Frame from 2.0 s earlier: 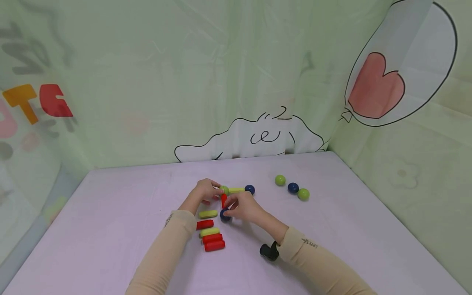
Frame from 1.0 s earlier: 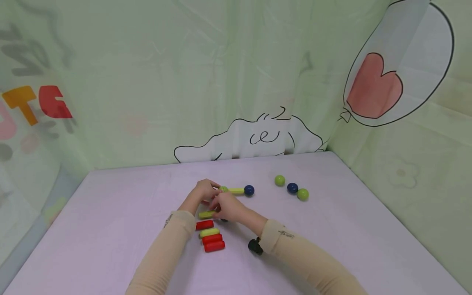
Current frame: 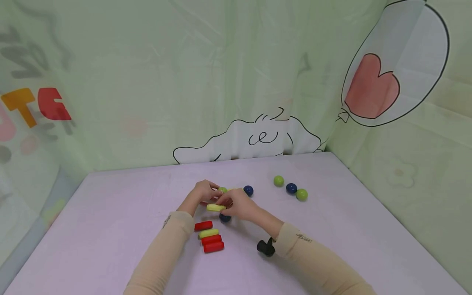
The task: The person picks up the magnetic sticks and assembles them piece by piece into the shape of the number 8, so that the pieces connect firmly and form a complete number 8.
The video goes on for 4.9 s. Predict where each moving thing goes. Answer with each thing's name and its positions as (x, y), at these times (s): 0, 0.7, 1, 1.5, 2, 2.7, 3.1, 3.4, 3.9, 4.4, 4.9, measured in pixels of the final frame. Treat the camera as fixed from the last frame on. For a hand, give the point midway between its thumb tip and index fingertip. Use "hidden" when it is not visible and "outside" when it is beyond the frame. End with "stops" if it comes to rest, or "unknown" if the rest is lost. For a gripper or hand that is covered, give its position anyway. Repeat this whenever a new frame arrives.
magnetic stick and ball assembly: (225, 192) (225, 192) (225, 192) (223, 202) (222, 202) (223, 203) (225, 200) stops
yellow magnetic stick: (215, 207) (239, 205) (242, 211) stops
left hand: (232, 191) (232, 191) (232, 191) (232, 191) (231, 191) (237, 195) (241, 214) stops
right hand: (230, 209) (252, 206) (254, 211) (254, 215) (255, 214) (256, 214) (255, 213) (255, 212) (266, 198) (284, 179) (285, 180)

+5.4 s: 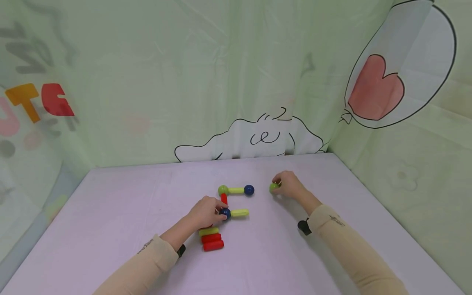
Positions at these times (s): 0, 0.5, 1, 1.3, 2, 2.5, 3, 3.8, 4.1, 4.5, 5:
green magnetic ball: (274, 188) (265, 201) (257, 211) stops
right hand: (283, 187) (276, 199) (268, 209) (266, 210) (266, 211) (266, 208) (255, 218) (229, 240) (227, 244) (225, 247) (229, 246)

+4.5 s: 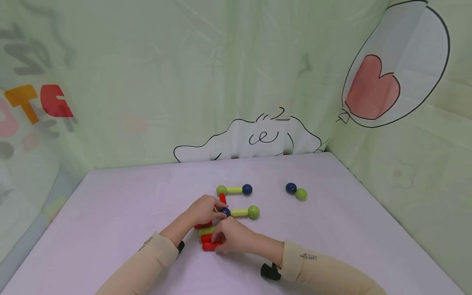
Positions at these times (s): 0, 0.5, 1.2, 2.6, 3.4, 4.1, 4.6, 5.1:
red magnetic stick: (211, 247) (216, 246) (241, 220) (253, 197) (249, 199) (249, 198) stops
left hand: (238, 212) (238, 212) (238, 212) (238, 212) (238, 212) (237, 211) (235, 206) (223, 215)
right hand: (224, 246) (229, 245) (252, 221) (266, 197) (264, 199) (263, 198) stops

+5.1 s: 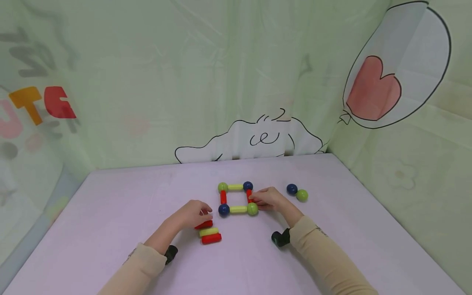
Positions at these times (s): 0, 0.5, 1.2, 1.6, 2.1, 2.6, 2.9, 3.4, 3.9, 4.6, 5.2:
red magnetic stick: (204, 225) (205, 224) (211, 215) (216, 216) (220, 215) (224, 219) stops
left hand: (224, 215) (214, 224) (220, 218) (227, 216) (229, 215) (233, 220) stops
right hand: (263, 196) (263, 196) (263, 197) (262, 197) (263, 194) (262, 192) (262, 193) (261, 196) (264, 195) (286, 180) (301, 182)

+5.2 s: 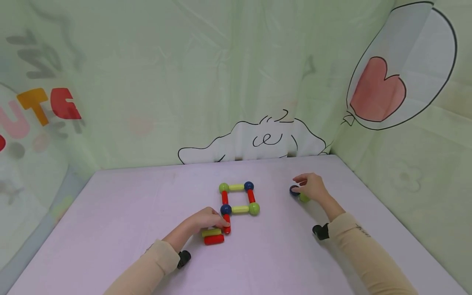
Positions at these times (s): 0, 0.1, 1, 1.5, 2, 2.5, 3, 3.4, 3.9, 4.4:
blue magnetic ball: (294, 190) (294, 190) (279, 197) (269, 214) (253, 229) (239, 237) (232, 239) (229, 238) stops
right hand: (304, 184) (304, 185) (289, 193) (279, 210) (264, 225) (249, 232) (243, 234) (240, 235) (238, 236) (233, 241)

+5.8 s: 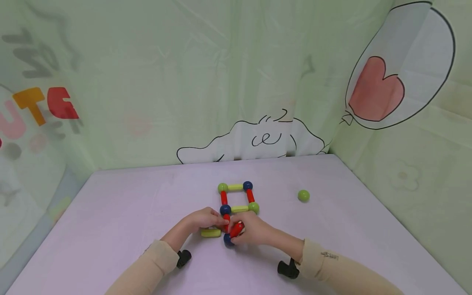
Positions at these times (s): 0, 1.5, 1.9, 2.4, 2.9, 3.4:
red magnetic stick: (237, 229) (242, 236) stops
left hand: (237, 225) (239, 235) stops
right hand: (241, 236) (247, 238) (249, 236) (267, 219) (298, 197) (313, 192)

